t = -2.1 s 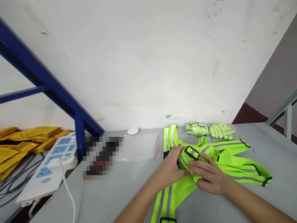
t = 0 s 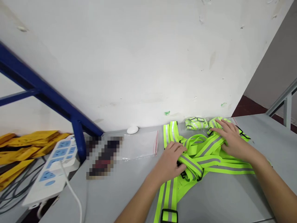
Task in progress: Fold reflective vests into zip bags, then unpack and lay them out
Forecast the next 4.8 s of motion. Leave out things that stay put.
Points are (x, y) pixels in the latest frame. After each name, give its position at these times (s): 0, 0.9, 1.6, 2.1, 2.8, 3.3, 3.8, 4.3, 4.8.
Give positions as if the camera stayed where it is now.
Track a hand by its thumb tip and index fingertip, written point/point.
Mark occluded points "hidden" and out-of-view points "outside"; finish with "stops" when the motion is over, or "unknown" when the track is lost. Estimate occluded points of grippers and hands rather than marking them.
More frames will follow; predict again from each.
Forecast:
neon green reflective strap vest: (200, 154) (190, 148) (189, 148) (192, 154) (194, 154) (196, 154) (200, 152) (203, 156) (202, 156)
left hand: (183, 162)/(188, 152) (167, 137)/(172, 139) (164, 126)/(170, 129) (178, 119)/(176, 122) (189, 148)/(183, 137) (190, 154)/(183, 138) (191, 158)/(184, 139) (193, 164)/(192, 144) (196, 183)/(195, 154)
right hand: (226, 142)/(211, 130) (190, 164)/(187, 154) (179, 161)/(183, 154) (165, 207)/(158, 204) outside/(157, 206) (230, 144)/(219, 134) (264, 150)/(253, 140) (259, 174)/(250, 154) (259, 164)/(248, 156)

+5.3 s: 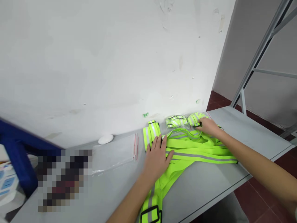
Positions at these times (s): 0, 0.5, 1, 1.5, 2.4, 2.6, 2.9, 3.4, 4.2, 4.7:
left hand: (172, 149)/(166, 136) (174, 152)/(166, 138) (171, 150)/(167, 139) (170, 150)/(168, 138) (174, 152)/(169, 139) (175, 152)/(169, 140) (177, 155)/(170, 140) (174, 154)/(159, 141) (162, 150)/(152, 140) (150, 155)/(151, 161)
right hand: (195, 128)/(199, 126) (212, 108)/(212, 109) (213, 125)/(211, 122) (231, 135)/(225, 129) (226, 138)/(226, 137) (225, 138)/(223, 132) (220, 134)/(214, 131) (154, 137)/(164, 140) (160, 133)/(160, 135) (163, 164)/(160, 149)

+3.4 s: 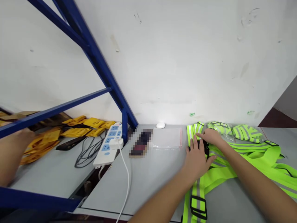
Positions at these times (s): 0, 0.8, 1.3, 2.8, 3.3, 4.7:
neon green reflective strap vest: (218, 156) (223, 156) (223, 157) (215, 154) (211, 152) (217, 157)
left hand: (217, 156)/(202, 139) (205, 148)/(196, 136) (195, 147)/(194, 153) (196, 142)/(195, 149) (191, 141)/(190, 143) (209, 155)/(200, 138)
right hand: (196, 134)/(206, 139) (202, 132)/(202, 134) (204, 160)/(202, 146) (209, 162)/(209, 138) (210, 156)/(212, 138) (259, 136)/(259, 141)

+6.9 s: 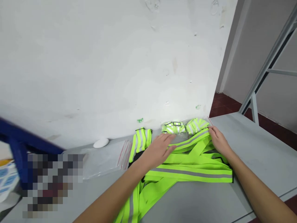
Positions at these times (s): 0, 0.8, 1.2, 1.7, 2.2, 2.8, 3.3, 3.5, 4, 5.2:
neon green reflective strap vest: (174, 166) (167, 168) (166, 165) (166, 168) (163, 169) (163, 175) (174, 174) (176, 172) (173, 181) (146, 187)
neon green reflective strap vest: (173, 128) (173, 128) (173, 128) (173, 128) (173, 128) (173, 128) (173, 128) (173, 128) (173, 130) (158, 161)
clear zip bag with red seal: (174, 128) (174, 128) (174, 128) (174, 128) (174, 128) (174, 128) (174, 128) (174, 128) (174, 131) (159, 157)
left hand: (176, 146)/(177, 136) (152, 150)/(156, 144) (153, 148)/(155, 145) (154, 149)/(156, 145) (158, 150)/(157, 142) (167, 177)/(165, 153) (176, 184)/(176, 158) (175, 190)/(178, 161) (177, 206)/(179, 163) (146, 169)/(155, 151)
right hand: (209, 128)/(206, 128) (212, 129)/(209, 132) (216, 135)/(214, 132) (231, 167)/(216, 158) (222, 174)/(219, 151) (185, 161)/(188, 142) (203, 148)/(206, 137) (207, 143)/(208, 136) (180, 138)/(177, 129) (168, 163)/(164, 142)

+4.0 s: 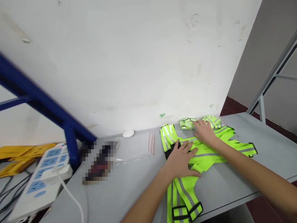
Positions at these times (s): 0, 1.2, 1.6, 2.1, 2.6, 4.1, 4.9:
neon green reflective strap vest: (202, 156) (194, 153) stops
neon green reflective strap vest: (189, 124) (185, 144) (172, 147) (180, 143) (179, 139) (179, 133) (177, 134)
clear zip bag with red seal: (190, 125) (186, 141) (177, 145) (183, 143) (183, 139) (181, 134) (178, 136)
left hand: (202, 177)/(199, 148) (182, 146)/(183, 137) (159, 134)/(170, 139) (173, 139)/(172, 129) (186, 147)/(184, 140) (183, 145)/(183, 148) (176, 141)/(175, 149)
right hand: (197, 130)/(194, 123) (193, 146)/(192, 129) (194, 137)/(193, 141) (189, 142)/(192, 148) (188, 141)/(191, 146) (186, 141)/(190, 146) (189, 148)/(193, 149)

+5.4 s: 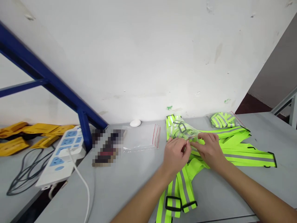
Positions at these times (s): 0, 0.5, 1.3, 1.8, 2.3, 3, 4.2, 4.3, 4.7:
neon green reflective strap vest: (182, 131) (184, 139) (183, 154) (181, 153) (195, 142) (200, 127) stops
clear zip bag with red seal: (185, 133) (187, 140) (187, 156) (177, 148) (160, 136) (173, 162) (145, 137) (146, 138) (146, 140)
left hand: (187, 142)/(185, 152) (198, 153)/(198, 159) (172, 130)/(172, 140) (156, 125)/(157, 133) (139, 122)/(141, 130) (155, 122)/(162, 139) (140, 140)/(140, 132) (145, 141)/(145, 134) (147, 142)/(147, 135)
right hand: (198, 143)/(191, 143) (195, 142)/(187, 138) (195, 152)/(199, 162) (202, 153)/(189, 152) (211, 143)/(204, 138) (184, 135)/(180, 131) (153, 153)/(149, 146) (155, 153)/(152, 146) (157, 140)/(153, 138)

